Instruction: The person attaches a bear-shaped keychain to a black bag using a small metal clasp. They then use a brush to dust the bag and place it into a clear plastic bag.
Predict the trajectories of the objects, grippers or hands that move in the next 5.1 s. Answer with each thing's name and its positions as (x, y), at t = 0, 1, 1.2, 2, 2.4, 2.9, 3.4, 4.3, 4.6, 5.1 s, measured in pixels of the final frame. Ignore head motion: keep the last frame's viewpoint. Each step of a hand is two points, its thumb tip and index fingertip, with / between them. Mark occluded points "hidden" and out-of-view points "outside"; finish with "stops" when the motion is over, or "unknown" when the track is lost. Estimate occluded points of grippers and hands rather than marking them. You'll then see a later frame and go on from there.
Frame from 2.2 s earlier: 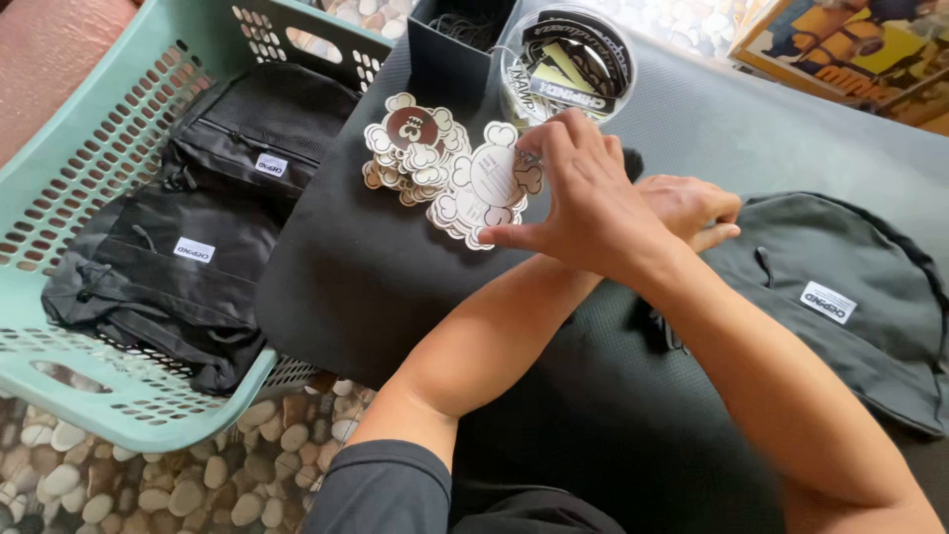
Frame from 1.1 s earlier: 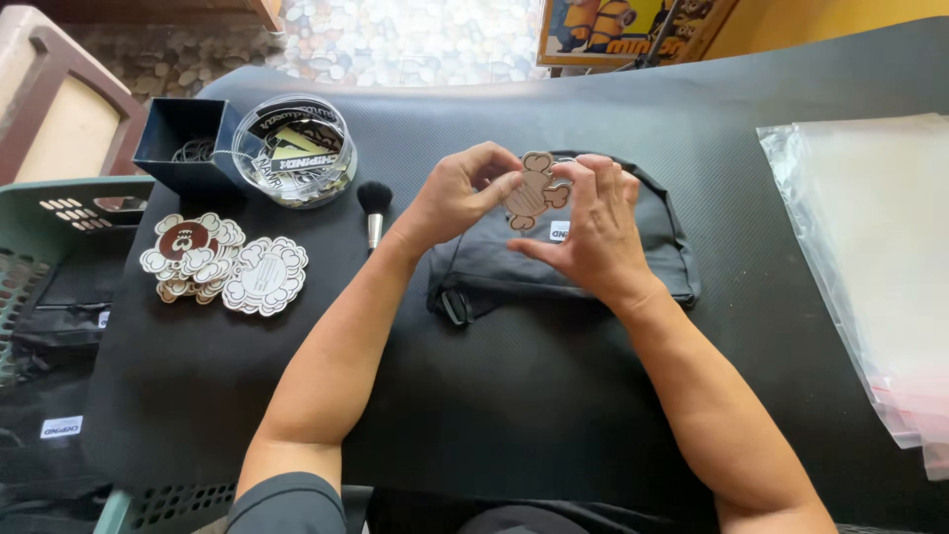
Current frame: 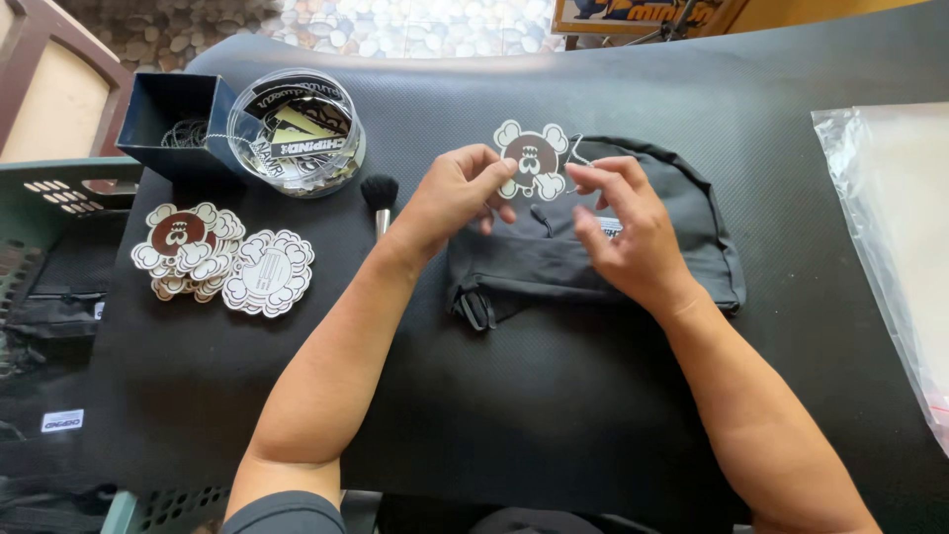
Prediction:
bear-shaped brown and white tag: (531, 159) (541, 171) (541, 171) (541, 174) (540, 172) (539, 171) (542, 173) (545, 177) (552, 174) (555, 184)
thin metal ball chain with clasp: (578, 151) (584, 179) stops
left hand: (515, 161)/(514, 181) (532, 175)/(526, 193) (534, 176)/(526, 193) (531, 181)/(526, 197) (531, 178)/(528, 196) (530, 176)/(526, 195) (533, 178)/(528, 196) (537, 176)/(529, 198) (540, 170)/(542, 194) (540, 217)/(545, 198)
right hand: (579, 200)/(571, 171) (565, 193)/(573, 180) (561, 194)/(570, 182) (557, 193)/(565, 184) (550, 200)/(553, 189) (553, 200)/(556, 191) (551, 197)/(555, 192) (544, 202)/(542, 197) (551, 195)/(553, 193) (548, 200)/(550, 196)

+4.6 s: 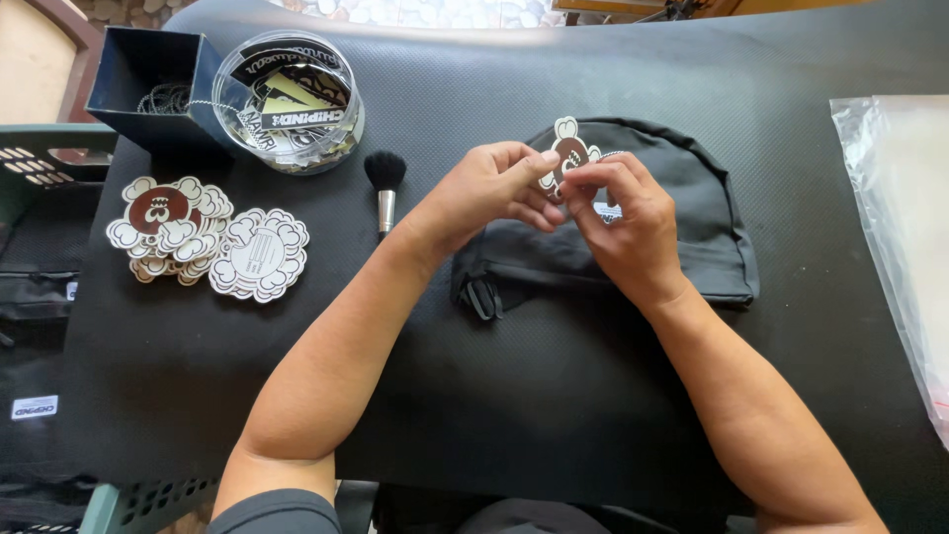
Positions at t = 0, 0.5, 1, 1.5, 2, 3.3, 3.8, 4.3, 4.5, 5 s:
bear-shaped brown and white tag: (569, 157) (569, 169) (536, 188) (512, 224) (521, 229) stops
thin metal ball chain with clasp: (601, 160) (596, 163) (573, 158) (533, 183) (537, 187) (541, 187) (537, 186) (538, 182) (538, 181) (534, 193)
left hand: (557, 152)/(556, 178) (552, 203)/(557, 183) (495, 218)/(521, 171) (498, 246)/(545, 180) (508, 231)/(536, 171) (466, 282)/(475, 274) (471, 294)/(466, 286) (472, 276)/(477, 278) (472, 272)/(467, 273) (458, 261)/(452, 262)
right hand: (567, 180)/(569, 178) (562, 185)/(565, 180) (534, 234)/(537, 195) (513, 242)/(518, 232) (521, 239)/(525, 238) (496, 279)/(495, 264) (495, 261)/(503, 254) stops

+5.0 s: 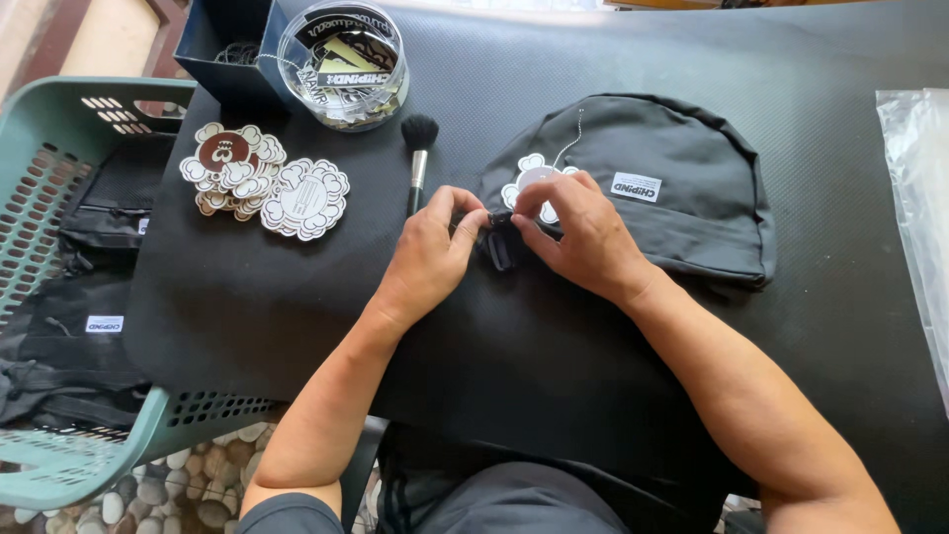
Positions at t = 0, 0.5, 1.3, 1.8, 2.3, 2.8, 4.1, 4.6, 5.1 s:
thin metal ball chain with clasp: (559, 154) (558, 155) (557, 157) (557, 157) (558, 157) (552, 160) (558, 176) (542, 167) (555, 179)
left hand: (482, 213)/(477, 215) (486, 216)/(481, 218) (486, 220)/(484, 220) (493, 239)/(489, 222) (491, 233)/(495, 224) (488, 220)/(489, 211) (560, 148)/(567, 126) (549, 142)/(553, 122) (560, 158)/(553, 74)
right hand: (519, 217)/(519, 207) (512, 220)/(510, 221) (501, 222)/(504, 217) (500, 222)/(503, 217) (503, 225)/(505, 222) (509, 232)/(507, 221) (576, 165)/(581, 150) (575, 160)/(569, 158) (562, 171)/(559, 141)

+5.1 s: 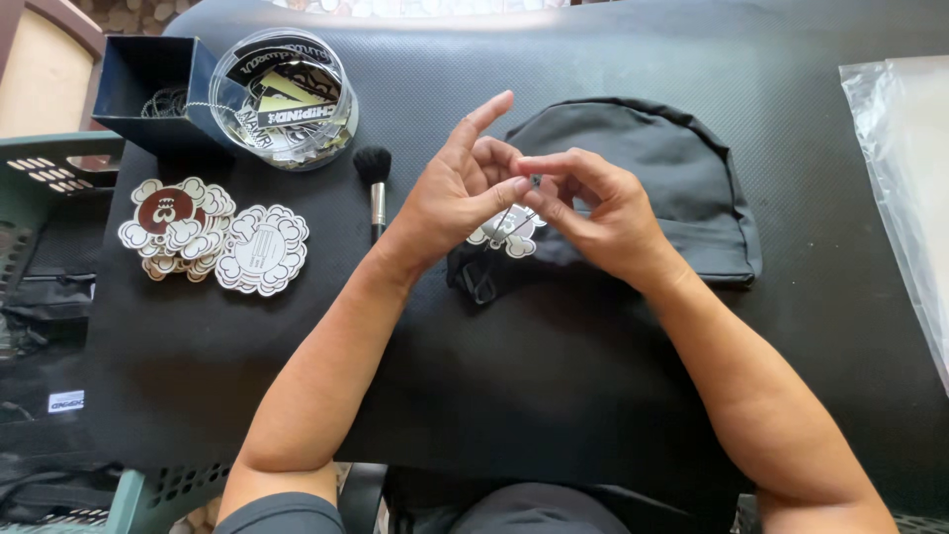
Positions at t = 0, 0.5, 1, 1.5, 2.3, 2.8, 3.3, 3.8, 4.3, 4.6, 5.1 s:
thin metal ball chain with clasp: (522, 208) (524, 208) (530, 201) (529, 173) (532, 175) (537, 174) (540, 176) (541, 178) (540, 180) (538, 188) (547, 188)
left hand: (524, 185)/(506, 96) (528, 195)/(532, 139) (538, 201)/(546, 193) (532, 190)/(537, 183) (530, 191)/(538, 181) (534, 188)/(542, 175) (540, 191)/(547, 181) (538, 190)/(547, 186) (540, 197)/(549, 192) (543, 204)/(550, 202) (540, 189)/(545, 180)
right hand: (528, 199)/(521, 168) (536, 184)/(536, 182) (534, 184)/(538, 172) (542, 182)/(541, 155) (540, 179)/(545, 163) (540, 173)/(554, 135) (538, 176)/(556, 132) (553, 170)/(555, 133) (547, 190)/(532, 159) (550, 183)/(538, 172) (551, 171)/(547, 163)

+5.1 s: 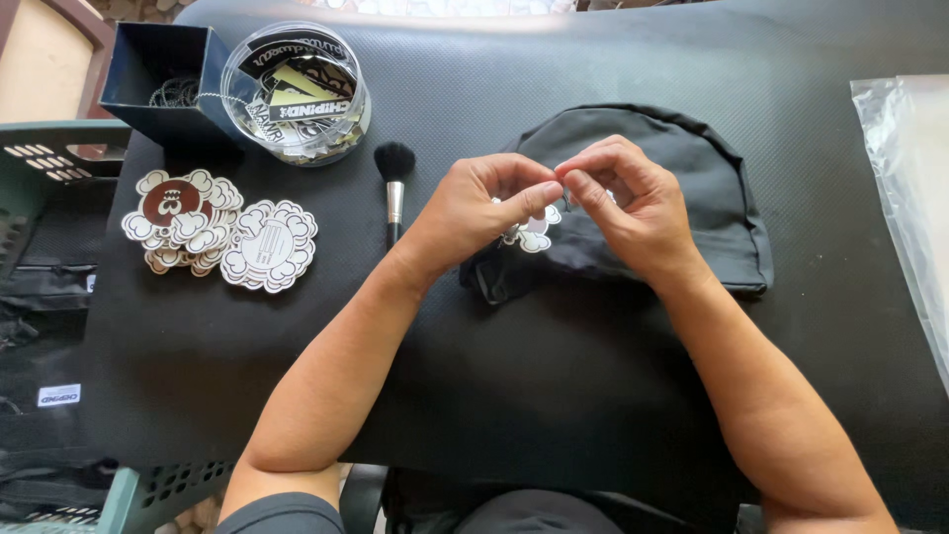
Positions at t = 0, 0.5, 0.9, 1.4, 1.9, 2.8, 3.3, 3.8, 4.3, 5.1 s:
thin metal ball chain with clasp: (565, 191) (560, 186) (558, 191) (559, 192) (548, 203) (529, 218) (528, 224) (526, 225) (532, 220) (536, 226)
left hand: (559, 192)/(563, 184) (549, 194)/(554, 191) (552, 198)/(556, 192) (544, 213)/(547, 202) (531, 223)/(534, 215) (528, 230)/(522, 228) (527, 228)/(518, 228) (527, 222)/(519, 223) (526, 223)/(522, 215) (534, 238)/(526, 243)
right hand: (570, 175)/(565, 166) (573, 180)/(560, 164) (571, 181)/(565, 182) (586, 178)/(578, 187) (591, 186)/(583, 188) (542, 235)/(546, 232) (543, 239)/(554, 239) (541, 241)/(548, 241) (553, 222)/(554, 217) (543, 208)/(541, 208)

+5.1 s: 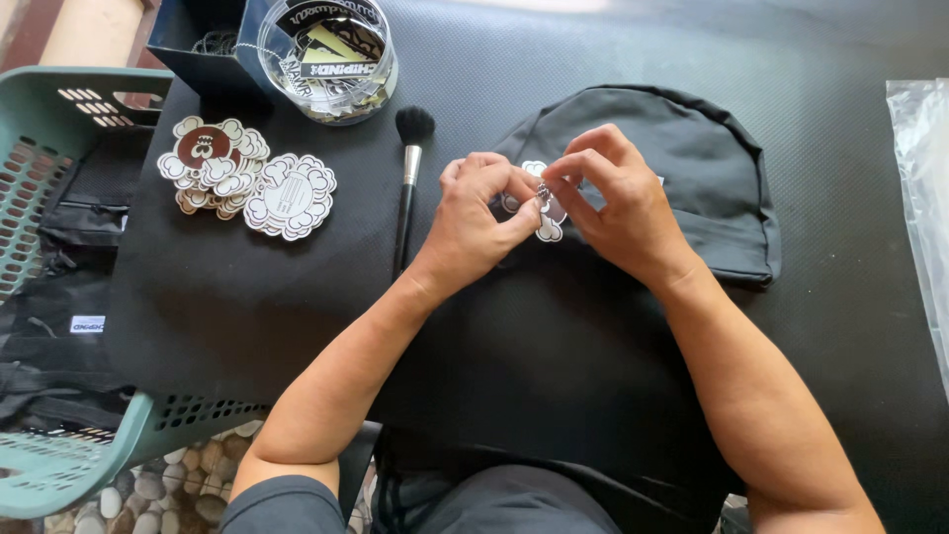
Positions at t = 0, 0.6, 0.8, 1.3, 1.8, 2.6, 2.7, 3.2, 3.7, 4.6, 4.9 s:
bear-shaped brown and white tag: (537, 205) (527, 199) (522, 197) (520, 194) (519, 190) (529, 189) (529, 188) (529, 195) (522, 203) stops
thin metal ball chain with clasp: (543, 193) (531, 181) (527, 176) (525, 177) (529, 181) (541, 181) stops
right hand: (551, 175)/(549, 175) (545, 189)/(541, 189) (541, 188)/(535, 191) (541, 186)/(535, 184) (541, 188)/(537, 183) (547, 196)/(549, 188) (549, 192)/(550, 186) stops

